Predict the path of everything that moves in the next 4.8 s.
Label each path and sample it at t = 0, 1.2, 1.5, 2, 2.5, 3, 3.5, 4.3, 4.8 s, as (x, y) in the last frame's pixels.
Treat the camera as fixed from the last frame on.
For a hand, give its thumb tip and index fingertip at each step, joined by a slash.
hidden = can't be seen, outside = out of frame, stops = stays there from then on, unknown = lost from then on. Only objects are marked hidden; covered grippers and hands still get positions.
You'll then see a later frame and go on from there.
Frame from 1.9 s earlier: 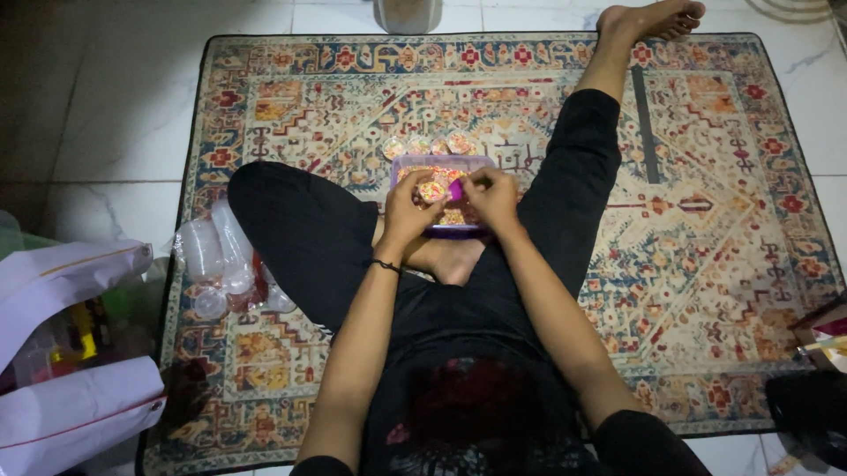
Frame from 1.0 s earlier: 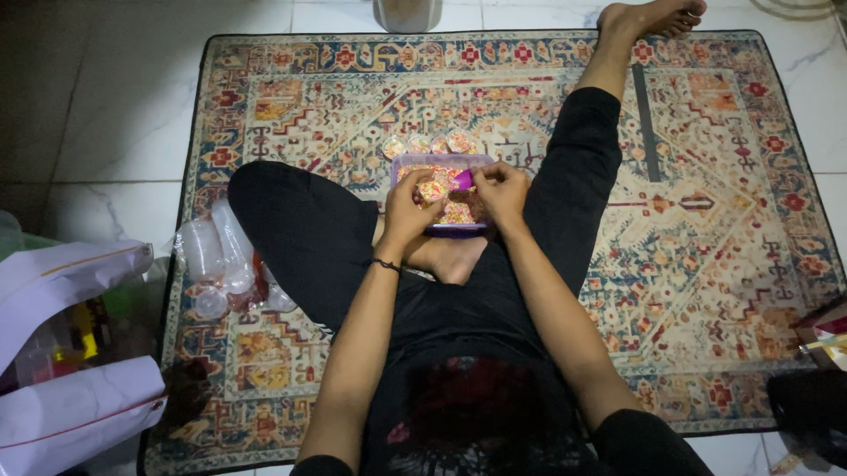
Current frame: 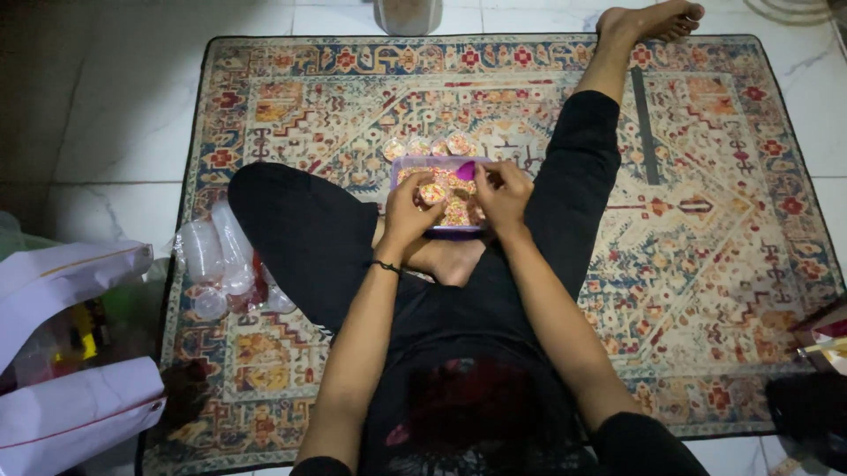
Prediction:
magenta scoop spoon: (466, 171) (461, 182) (465, 179) (449, 180) (451, 197) (456, 192) (464, 181) (454, 176) (468, 192)
right hand: (478, 165)/(482, 166) (471, 175)/(474, 175) (477, 172)/(479, 172) (461, 170)/(463, 172) (453, 187)/(457, 188) (463, 184)/(466, 183) (476, 175)/(476, 176) (467, 170)/(469, 170) (469, 178)/(499, 159)

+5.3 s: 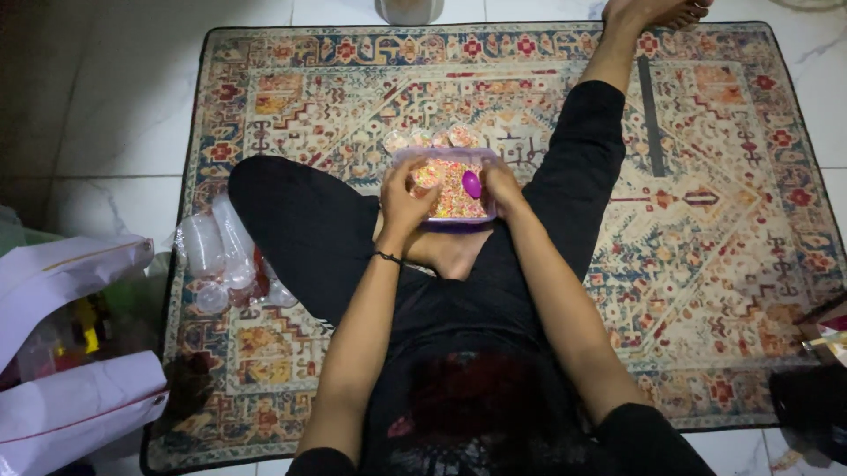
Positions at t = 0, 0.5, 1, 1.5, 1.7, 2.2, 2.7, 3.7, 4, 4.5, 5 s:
small clear cup of colorful beads: (426, 176) (429, 167) (420, 158) (526, 254) (540, 268) (540, 279) (467, 202) (402, 176) (408, 158) (404, 173) (422, 181)
magenta scoop spoon: (471, 184) (470, 178) (458, 177) (464, 185) (465, 189) (467, 185) (468, 181) (461, 192) (452, 193) (457, 190) (462, 184)
purple plastic tub of colorful beads: (445, 189) (445, 186) (437, 182) (437, 190) (438, 191) (436, 185) (443, 188) (441, 200) (431, 202) (436, 198) (440, 201)
left hand: (441, 190)/(426, 160) (445, 179)/(428, 153) (439, 164)/(410, 132) (552, 274)/(532, 231) (561, 289)/(541, 241) (562, 295)/(544, 252) (486, 213)/(458, 183) (421, 180)/(395, 155) (428, 168)/(401, 138) (422, 178)/(401, 153) (439, 195)/(423, 166)
right hand: (486, 161)/(480, 163) (485, 152)/(485, 152) (470, 158)/(473, 150) (464, 177)/(470, 169) (462, 178)/(466, 169) (468, 185)/(469, 171) (469, 175)/(472, 159) (472, 181)/(474, 158) (466, 188)/(462, 161) (468, 188)/(470, 160) (461, 188)/(462, 181)

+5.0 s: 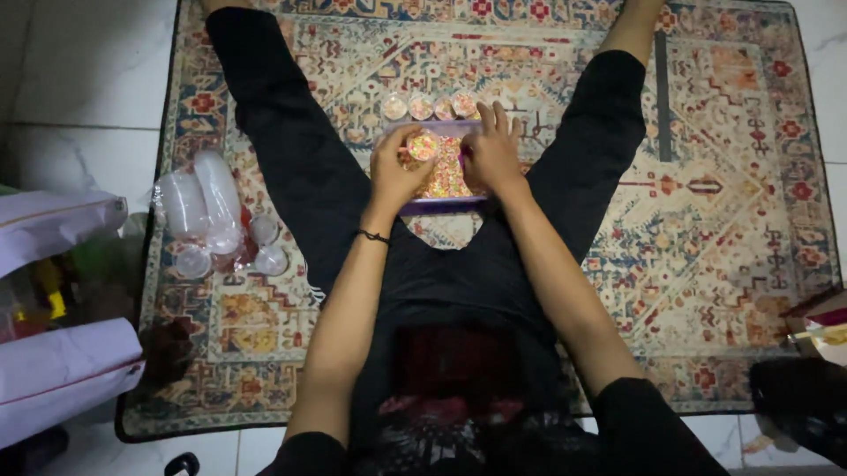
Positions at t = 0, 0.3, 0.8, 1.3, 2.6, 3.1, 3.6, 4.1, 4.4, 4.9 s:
magenta scoop spoon: (464, 153) (456, 158) (455, 158) (454, 151) (455, 148) (461, 142) (454, 135) (447, 160) (462, 142) (457, 134)
right hand: (463, 158)/(464, 150) (468, 151)/(468, 147) (462, 147)/(460, 141) (466, 142)/(464, 136) (466, 141)/(466, 135) (478, 134)/(476, 130) (467, 131)/(466, 128) (455, 150)/(454, 144) (476, 137)/(475, 132) (471, 126)/(471, 124)

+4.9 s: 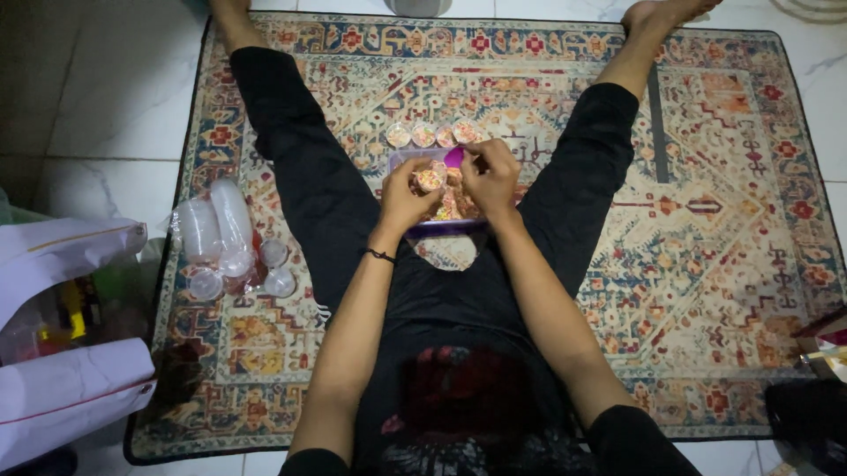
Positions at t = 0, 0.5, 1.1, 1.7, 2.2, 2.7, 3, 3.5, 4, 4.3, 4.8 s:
magenta scoop spoon: (454, 157) (445, 182) (460, 165) (456, 160) (455, 166) (457, 168) (454, 174) (449, 176) (461, 164) (458, 160) (454, 171)
right hand: (468, 149)/(467, 148) (444, 181)/(446, 175) (473, 158)/(473, 154) (470, 155)/(470, 152) (468, 160)/(468, 156) (469, 160)/(468, 156) (463, 167)/(463, 163) (457, 169)/(457, 163) (475, 159)/(473, 154) (473, 154)/(474, 150) (463, 162)/(463, 158)

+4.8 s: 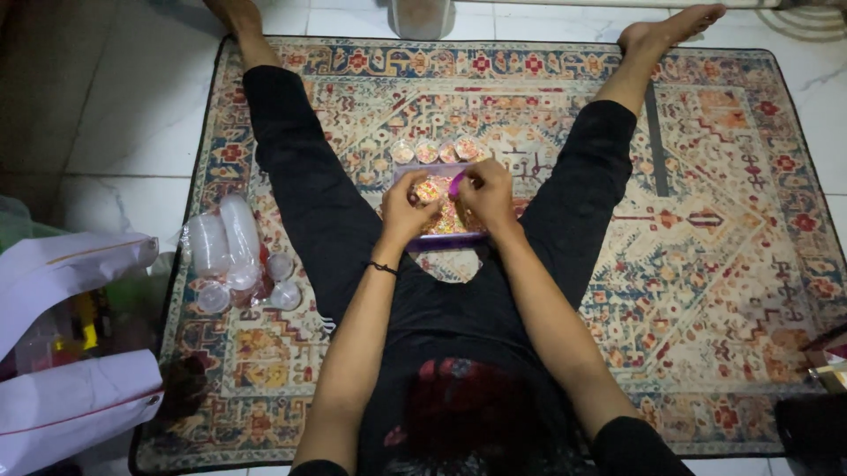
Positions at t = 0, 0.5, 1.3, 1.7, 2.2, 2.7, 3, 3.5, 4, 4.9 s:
magenta scoop spoon: (455, 185) (454, 187) (457, 172) (445, 201) (457, 182) (463, 174) (451, 175) (455, 183) stops
right hand: (464, 176)/(464, 173) (467, 181)/(464, 175) (468, 165)/(468, 163) (448, 196)/(448, 193) (471, 175)/(467, 170) (476, 169)/(475, 166) (463, 167)/(462, 166) (467, 176)/(465, 170) stops

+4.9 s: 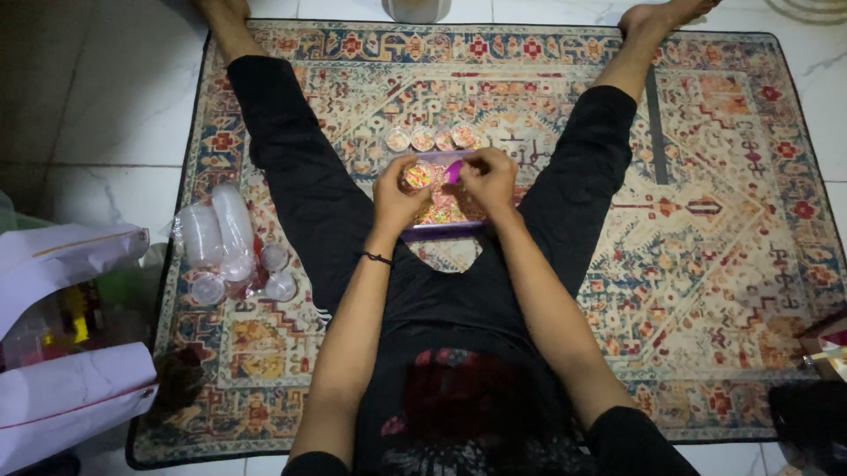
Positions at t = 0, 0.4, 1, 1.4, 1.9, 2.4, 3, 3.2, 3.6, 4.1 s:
magenta scoop spoon: (453, 172) (441, 167) (450, 174) (449, 177) (436, 193) (458, 168) (464, 162) (463, 160) (461, 158) (452, 179)
right hand: (463, 165)/(463, 160) (450, 158)/(451, 157) (460, 167)/(459, 161) (459, 168)/(457, 161) (440, 187)/(438, 182) (468, 163)/(469, 159) (477, 156)/(476, 153) (476, 155)/(476, 152) (474, 151)/(475, 148) (460, 169)/(460, 164)

